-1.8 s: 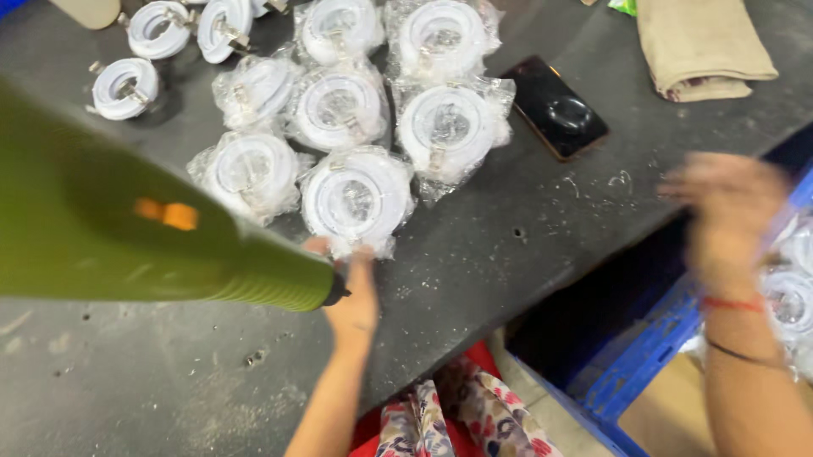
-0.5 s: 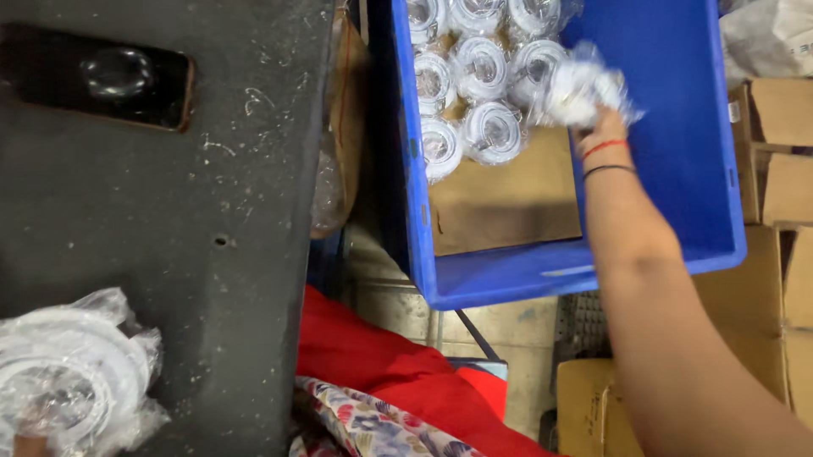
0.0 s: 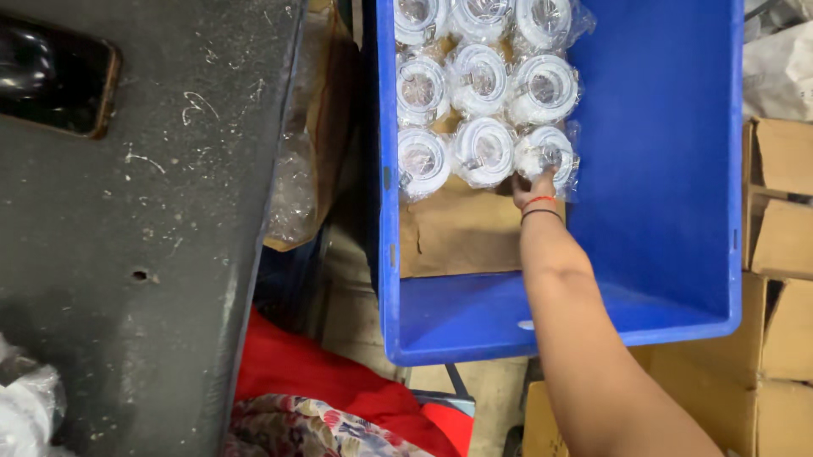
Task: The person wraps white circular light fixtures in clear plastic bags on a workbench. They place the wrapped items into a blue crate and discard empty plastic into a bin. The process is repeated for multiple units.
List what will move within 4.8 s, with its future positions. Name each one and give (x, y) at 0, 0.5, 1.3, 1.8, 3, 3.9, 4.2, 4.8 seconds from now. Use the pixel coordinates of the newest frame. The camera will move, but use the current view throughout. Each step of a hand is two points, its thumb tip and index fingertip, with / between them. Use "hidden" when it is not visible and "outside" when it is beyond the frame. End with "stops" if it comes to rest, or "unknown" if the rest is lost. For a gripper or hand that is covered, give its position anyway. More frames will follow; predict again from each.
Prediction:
white light fixture wrapped in plastic: (546, 155) (519, 166) stops
white light fixture wrapped in plastic: hidden (21, 413) (455, 240) (450, 233) hidden (434, 237) stops
white light fixture wrapped in plastic: hidden hidden hidden hidden outside (500, 228) (493, 239) (491, 239)
right hand: (562, 151)/(528, 151) (528, 109)/(528, 112) (445, 225)/(435, 213) (421, 226)/(420, 205) outside (522, 214)/(531, 191) (509, 225)/(522, 207) (503, 149)/(487, 128)

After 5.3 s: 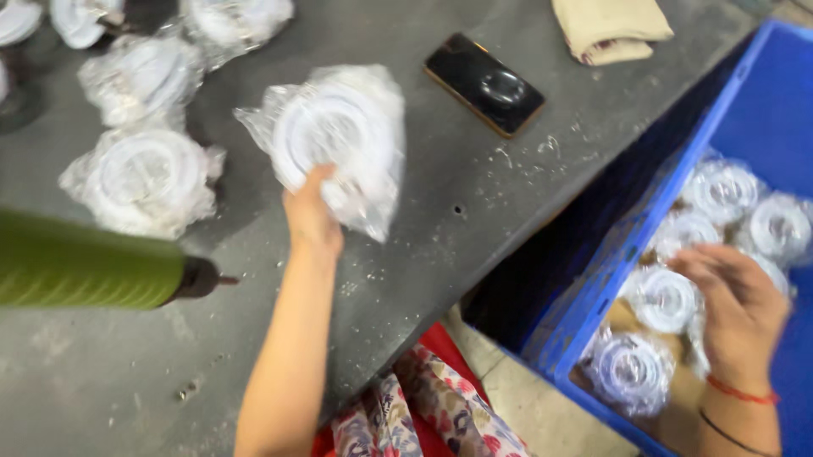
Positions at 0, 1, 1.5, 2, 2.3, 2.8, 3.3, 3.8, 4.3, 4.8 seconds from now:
white light fixture wrapped in plastic: (333, 142) (691, 429) (669, 432) (675, 427) (675, 427) (672, 426) (690, 423) (683, 418) (726, 383) hidden
left hand: (330, 167)/(319, 146) (412, 233)/(401, 229) (411, 232)/(402, 227) (414, 231)/(404, 228) (417, 228)/(407, 227) (408, 232)/(405, 229) (401, 227)/(395, 227) (398, 233)/(393, 233) (507, 333)/(504, 323) (386, 353)/(377, 333)
right hand: (697, 273)/(698, 259) (690, 413)/(675, 391) (680, 414)/(680, 397) (606, 369)/(625, 344) (603, 370)/(624, 325) (642, 413)/(647, 393) (690, 394)/(681, 373) (670, 381)/(664, 368) (689, 301)/(680, 286) (485, 213)/(474, 198)

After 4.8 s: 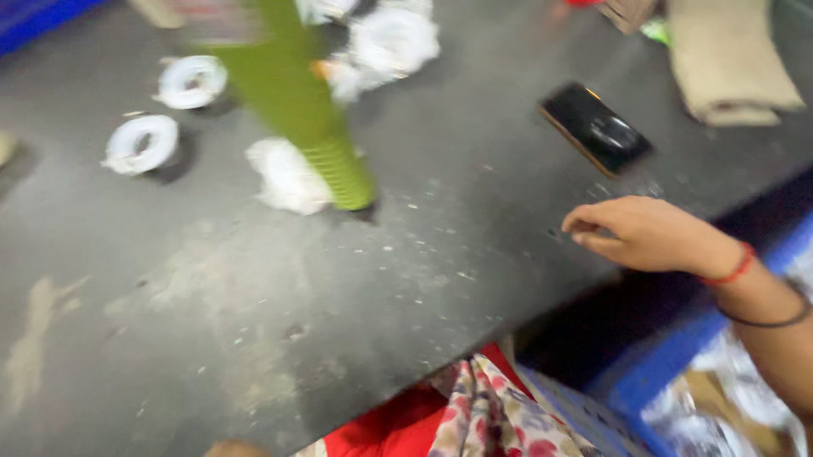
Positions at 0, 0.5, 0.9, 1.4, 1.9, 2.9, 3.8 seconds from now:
white light fixture wrapped in plastic: (292, 175) (305, 167) (315, 188) (686, 190) outside outside hidden
white light fixture wrapped in plastic: (346, 74) (346, 74) (346, 74) (346, 74) (346, 74) (346, 74) (319, 91)
left hand: (469, 339)/(463, 321) (219, 217)/(207, 211) (214, 209)/(198, 201) (451, 388)/(476, 336) (595, 285)/(638, 235) (608, 280)/(653, 230) (310, 113)/(306, 115)
right hand: (575, 243)/(565, 228) (343, 124)/(353, 137) (351, 179)/(350, 172) (732, 210)/(718, 196) outside (779, 256)/(783, 235) (693, 345)/(689, 324)

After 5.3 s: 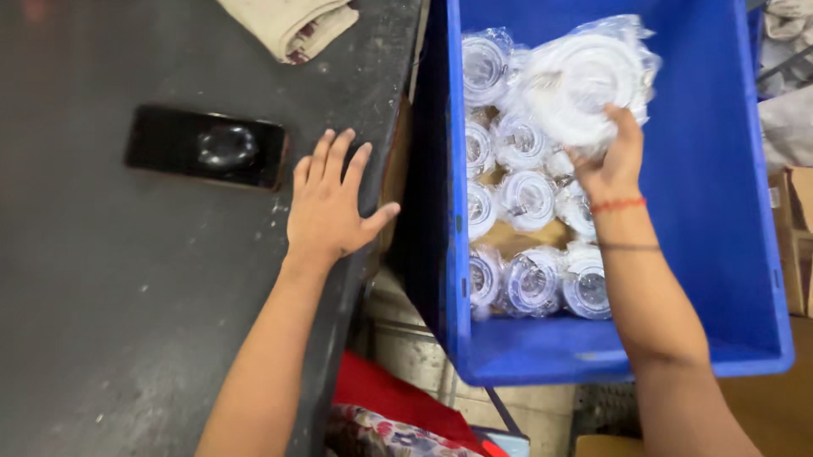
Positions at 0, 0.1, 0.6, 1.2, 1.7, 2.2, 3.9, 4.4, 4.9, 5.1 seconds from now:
white light fixture wrapped in plastic: (587, 86) (594, 79) (548, 63) hidden hidden hidden (532, 73) stops
white light fixture wrapped in plastic: outside outside outside outside outside outside (620, 70) (611, 73) (595, 78) (595, 78)
left hand: (394, 207)/(364, 143) (385, 200)/(367, 137) (387, 213)/(376, 151) (398, 190)/(359, 147) outside outside (375, 221)/(371, 160) (377, 223)/(372, 161) (379, 205)/(372, 151) (431, 281)/(422, 267)
right hand: (611, 104)/(600, 91) (610, 85)/(604, 75) (550, 61)/(541, 77) (477, 58)/(479, 52) (293, 238)/(303, 232) (303, 245)/(316, 240) (649, 43)/(630, 40) unknown

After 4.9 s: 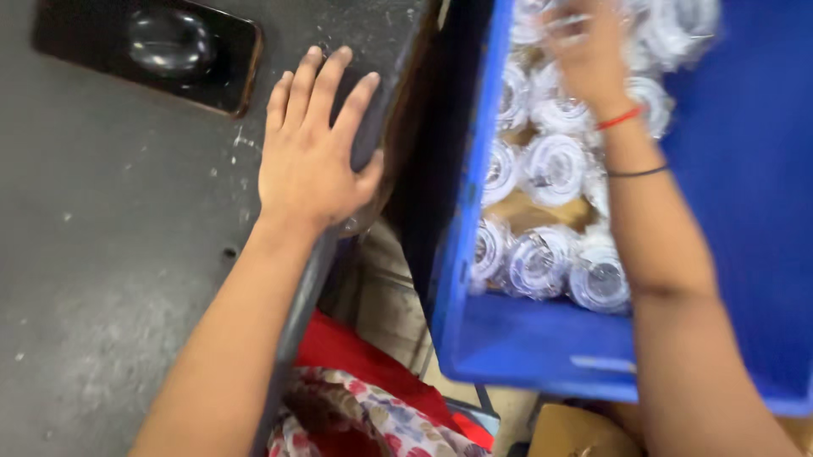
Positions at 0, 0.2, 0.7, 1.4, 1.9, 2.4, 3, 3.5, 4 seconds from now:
clear plastic bag: hidden hidden hidden hidden (336, 414) outside outside outside outside
left hand: (379, 152)/(377, 80) (425, 252)/(417, 236) (366, 339)/(364, 333) outside (330, 450)/(325, 442) outside outside outside outside
right hand: (511, 50)/(526, 23) (411, 124)/(413, 90) (184, 391)/(158, 377) outside outside outside outside outside (52, 422)/(72, 410)

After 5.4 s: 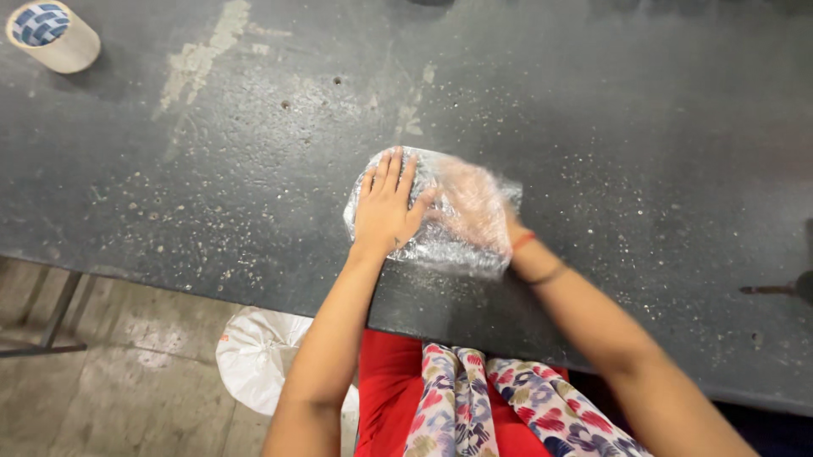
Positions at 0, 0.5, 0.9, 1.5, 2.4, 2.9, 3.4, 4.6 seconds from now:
clear plastic bag: (434, 209) (414, 184) (407, 167) (385, 160) (358, 156) (358, 156) (358, 156) (358, 147)
white ring fixture with metal clips: hidden hidden outside (499, 58) (465, 123) stops
white ring fixture with metal clips: hidden hidden outside outside outside (521, 56) (513, 61) (513, 61)
white ring fixture with metal clips: hidden hidden outside outside outside outside outside (603, 77)
left hand: (433, 187)/(410, 148) (502, 226)/(481, 181) (450, 180)/(445, 171) (458, 179)/(427, 143) (456, 210)/(455, 163) (451, 206)/(450, 158) (442, 227)/(442, 184) (414, 208)/(396, 190)
right hand: (433, 211)/(439, 171) (493, 223)/(494, 206) outside (484, 102)/(498, 81) (620, 1)/outside (527, 117)/(526, 96) outside (503, 175)/(505, 129)

